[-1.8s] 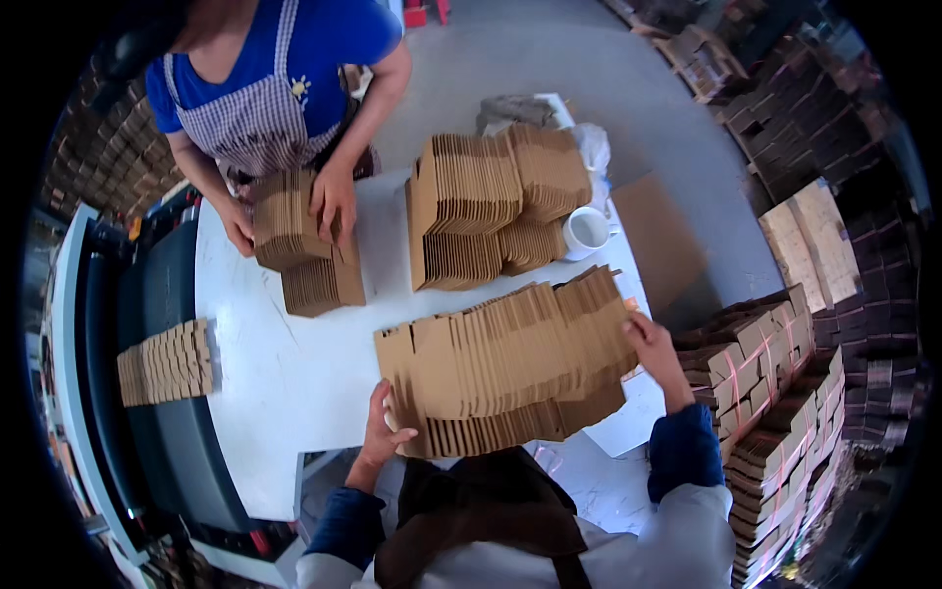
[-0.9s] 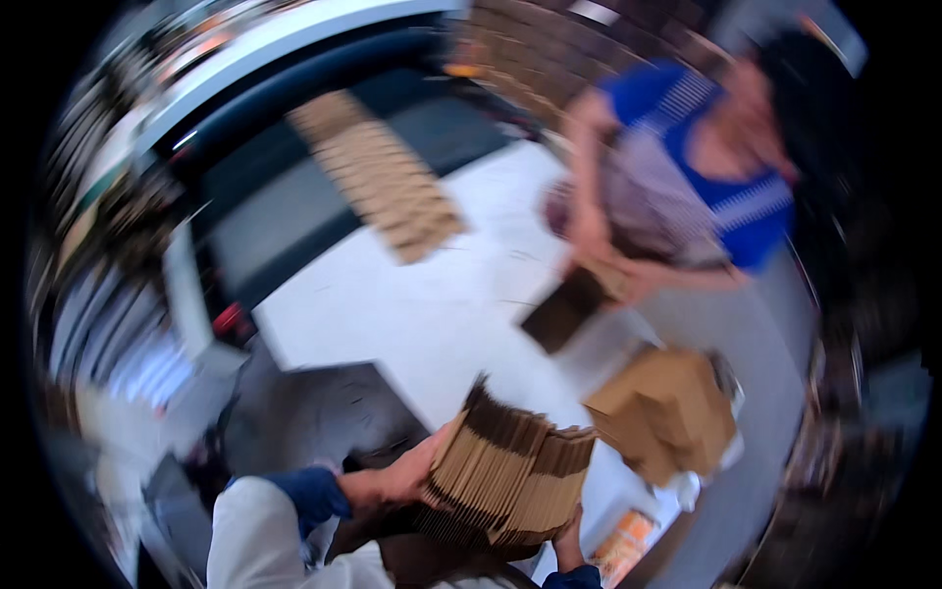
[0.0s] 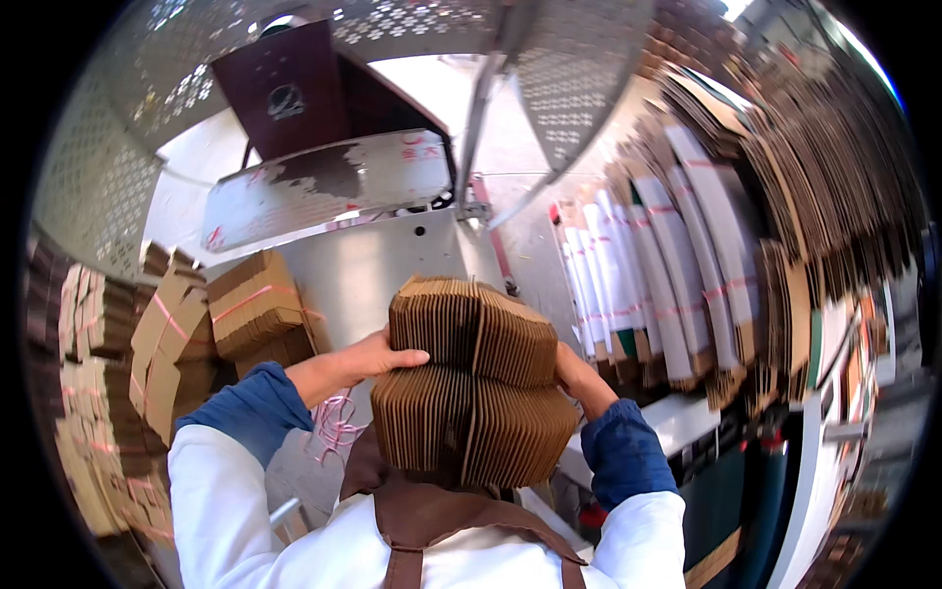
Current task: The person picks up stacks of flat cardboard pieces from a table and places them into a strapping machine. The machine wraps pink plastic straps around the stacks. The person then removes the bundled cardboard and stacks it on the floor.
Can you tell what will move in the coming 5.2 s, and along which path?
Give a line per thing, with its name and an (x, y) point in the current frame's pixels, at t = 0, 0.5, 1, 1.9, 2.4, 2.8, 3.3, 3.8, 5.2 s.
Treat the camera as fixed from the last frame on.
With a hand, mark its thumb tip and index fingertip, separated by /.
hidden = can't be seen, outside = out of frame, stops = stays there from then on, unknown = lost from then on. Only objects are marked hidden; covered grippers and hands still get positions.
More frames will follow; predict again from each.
stack of flat brown cardboard blanks: (474, 380) (440, 343) (408, 255) (435, 260) (422, 213) stops
left hand: (427, 359)/(430, 334) (396, 317)/(393, 333) (392, 297)/(361, 265) (414, 291)/(381, 270) (396, 248)/(368, 220) (396, 248)/(371, 225) (399, 244)/(374, 224) (401, 244)/(377, 219) (404, 241)/(381, 214)
right hand: (539, 335)/(520, 345) (465, 305)/(463, 304) (465, 232)/(461, 231) (470, 292)/(479, 286) (450, 248)/(463, 241) (451, 253)/(466, 241) stops

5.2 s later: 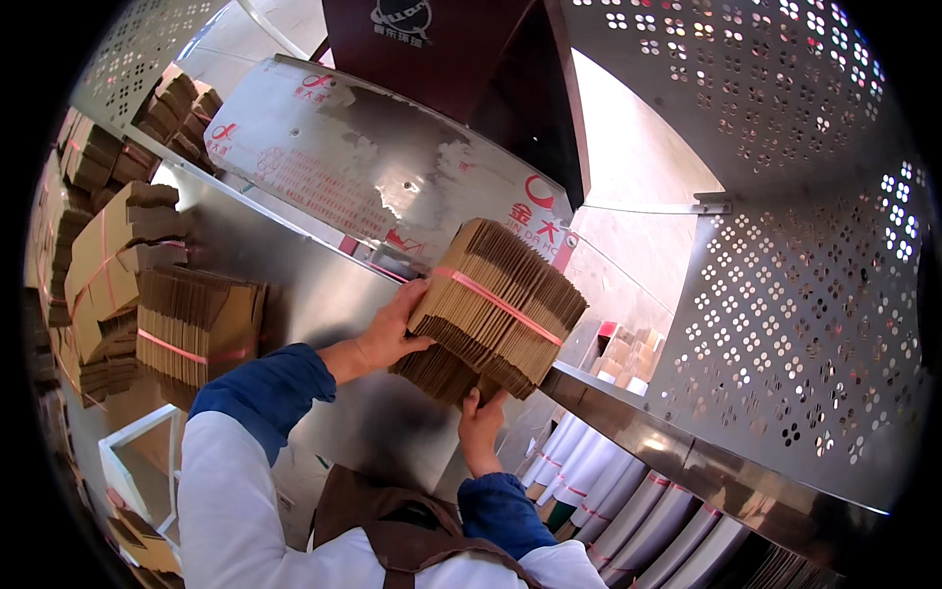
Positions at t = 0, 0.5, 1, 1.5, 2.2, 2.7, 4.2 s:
stack of flat brown cardboard blanks: (490, 309) (489, 310) (400, 401) (383, 424) (386, 425) (429, 417) (448, 392)
cardboard stack with pink strap: (199, 331) (199, 331) (199, 331) (199, 331) (199, 331) (199, 331) (245, 353)
left hand: (430, 344)/(428, 284) (422, 340)/(418, 279) (366, 452)/(405, 440) (396, 500)/(412, 470) (393, 495)/(412, 466) (339, 418)/(346, 397) (203, 322)/(219, 289)
right hand: (472, 392)/(502, 379) (473, 389)/(497, 377) (363, 473)/(363, 461) (393, 200)/(386, 203) (411, 203)/(404, 202) (500, 445)/(522, 433) (291, 460)/(313, 437)

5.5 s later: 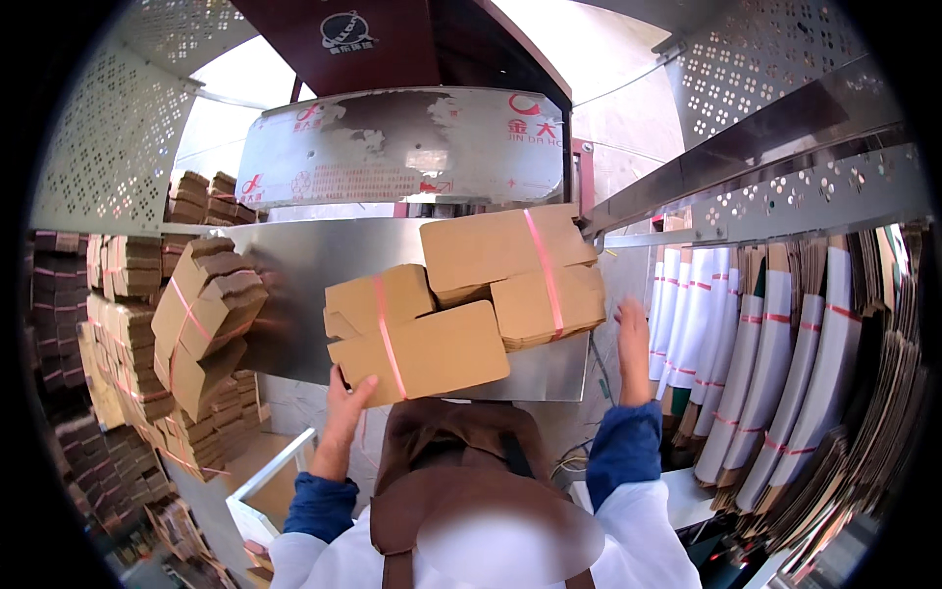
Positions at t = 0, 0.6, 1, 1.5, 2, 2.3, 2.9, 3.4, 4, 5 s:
stack of flat brown cardboard blanks: (515, 272) (511, 264) (490, 221) (508, 191) (510, 182) (507, 187) (510, 175) (516, 171) (514, 171) (506, 185)
cardboard stack with pink strap: (412, 339) (397, 311) (375, 263) (389, 235) (397, 218) (390, 218) (396, 217) (403, 214) (407, 209) (396, 222)
left hand: (374, 380)/(353, 359) (355, 336)/(342, 315) (335, 286)/(323, 266) (350, 254)/(339, 231) (347, 219)/(344, 212) (348, 219)/(349, 216) (344, 205)/(349, 212) (356, 204)/(356, 213) (356, 203)/(356, 212) (436, 135)/(438, 152)
right hand: (622, 301)/(620, 300) (566, 308)/(583, 288) (537, 270)/(548, 262) (553, 267)/(569, 251) (473, 208)/(469, 172) (472, 239)/(461, 208) (472, 245)/(461, 216) (472, 244)/(465, 214) (472, 237)/(464, 210) (463, 245)/(459, 211)

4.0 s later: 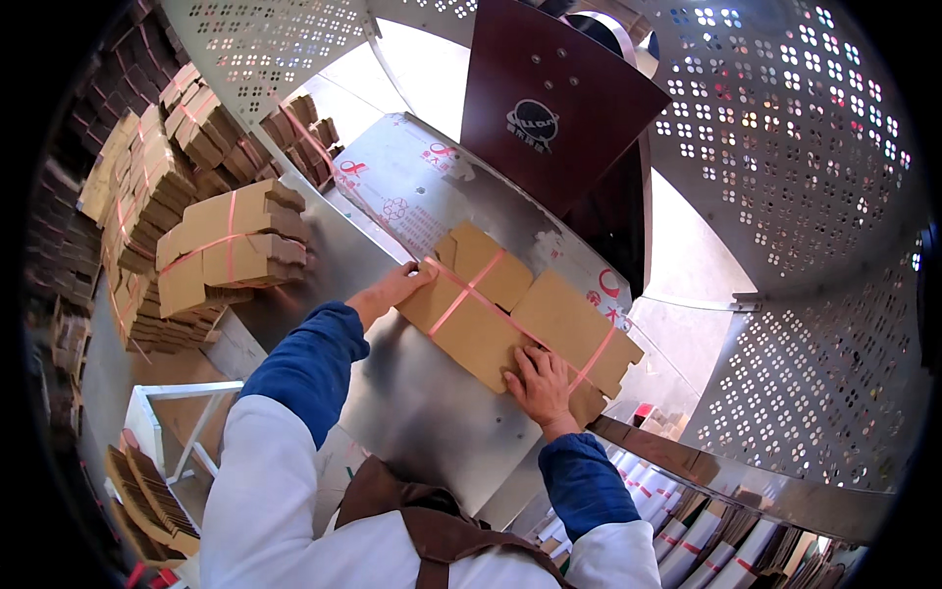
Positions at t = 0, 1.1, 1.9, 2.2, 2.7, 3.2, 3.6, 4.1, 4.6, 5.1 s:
stack of flat brown cardboard blanks: (574, 342) (557, 354) (513, 343) (489, 367) (535, 358) (559, 365) (560, 372) stops
cardboard stack with pink strap: (467, 302) (448, 314) (389, 382) (443, 461) (484, 452) (506, 448) (512, 461) (512, 461) (512, 461) (506, 466)
cross-strapped double cardboard bundle: (228, 250) (228, 250) (228, 250) (228, 250) (228, 250) (228, 250) (232, 256) (316, 294) (432, 345) (440, 351)
left hand: (434, 272)/(425, 272) (532, 261)/(521, 271) (468, 304)/(465, 326) (429, 343)/(434, 355) (518, 384)/(515, 364) (338, 316)/(354, 257) (210, 230)/(227, 210) (284, 266)/(293, 261) (401, 310)/(401, 304) (410, 339)/(412, 308)
right hand: (510, 375)/(519, 351) (502, 381)/(517, 353) (465, 433)/(495, 422) (510, 468)/(526, 451) (539, 463)/(554, 450) (489, 459)/(513, 447) (210, 340)/(232, 326) (330, 356)/(340, 349) (450, 404)/(479, 395) (521, 425)/(541, 405)

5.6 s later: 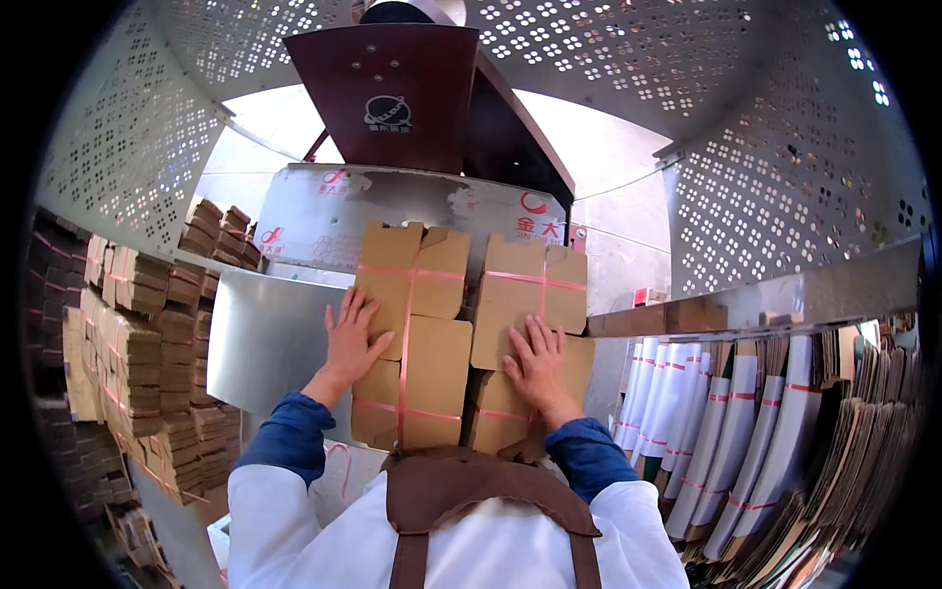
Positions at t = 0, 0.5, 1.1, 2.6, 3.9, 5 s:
stack of flat brown cardboard blanks: (530, 297) (530, 296) (537, 294) (535, 295) (346, 359) (403, 376)
cardboard stack with pink strap: (527, 403) (531, 401) (537, 397) (530, 404) (421, 304) (400, 271)
cross-strapped double cardboard bundle: (409, 336) (413, 334) (422, 332) (422, 333) (397, 445) (516, 348)
left hand: (388, 338)/(378, 305) (418, 348)/(420, 311) (426, 347)/(429, 310) (426, 344)/(430, 308) (355, 505)/(367, 488) (363, 349)/(353, 335)
right hand: (510, 359)/(516, 331) (512, 355)/(518, 322) (517, 354)/(520, 323) (512, 354)/(518, 324) (415, 287)/(436, 241) (558, 347)/(571, 343)

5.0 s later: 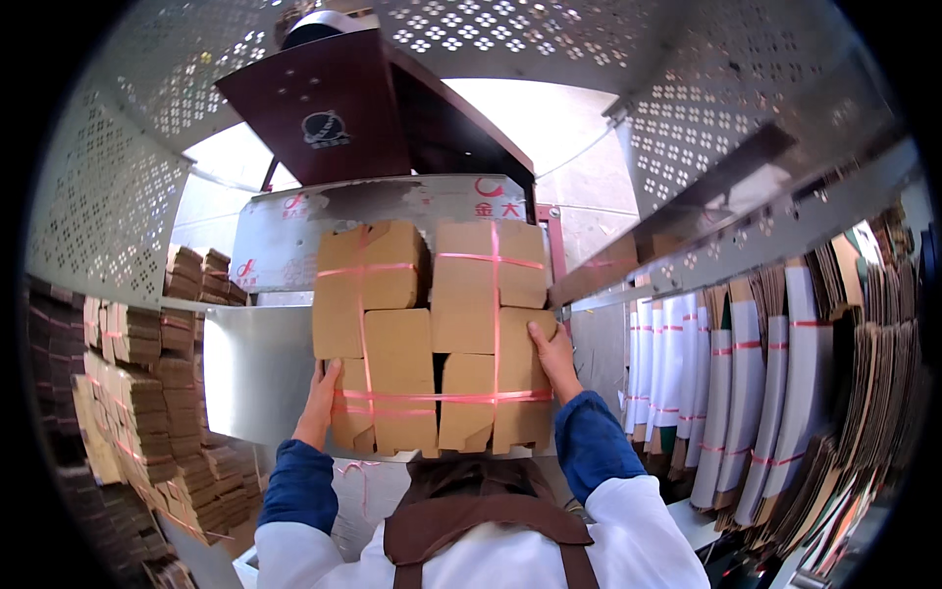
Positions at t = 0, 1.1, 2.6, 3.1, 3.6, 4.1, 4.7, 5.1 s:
stack of flat brown cardboard blanks: (386, 383) (395, 387) (398, 385) (415, 379) (423, 382) (408, 410) (243, 489) (176, 541)
cardboard stack with pink strap: (365, 280) (380, 281) (385, 275) (392, 271) (396, 288) (370, 311) (179, 429) (139, 532)
cross-strapped double cardboard bundle: (493, 336) (492, 316) (474, 323) (482, 321) (514, 323) (474, 345) (199, 402) (136, 462)
left hand: (338, 361)/(331, 350) (364, 303)/(334, 293) (379, 288)/(352, 282) (382, 285)/(358, 280) (351, 311)/(363, 312) (318, 348)/(335, 341) (184, 483)/(187, 465) (186, 567)/(187, 554)
right hand: (533, 326)/(549, 322) (483, 329)/(491, 298) (495, 313)/(504, 287) (496, 308)/(503, 285) (541, 358)/(544, 363) (465, 385)/(473, 390) (218, 362)/(239, 361) (117, 414)/(131, 422)

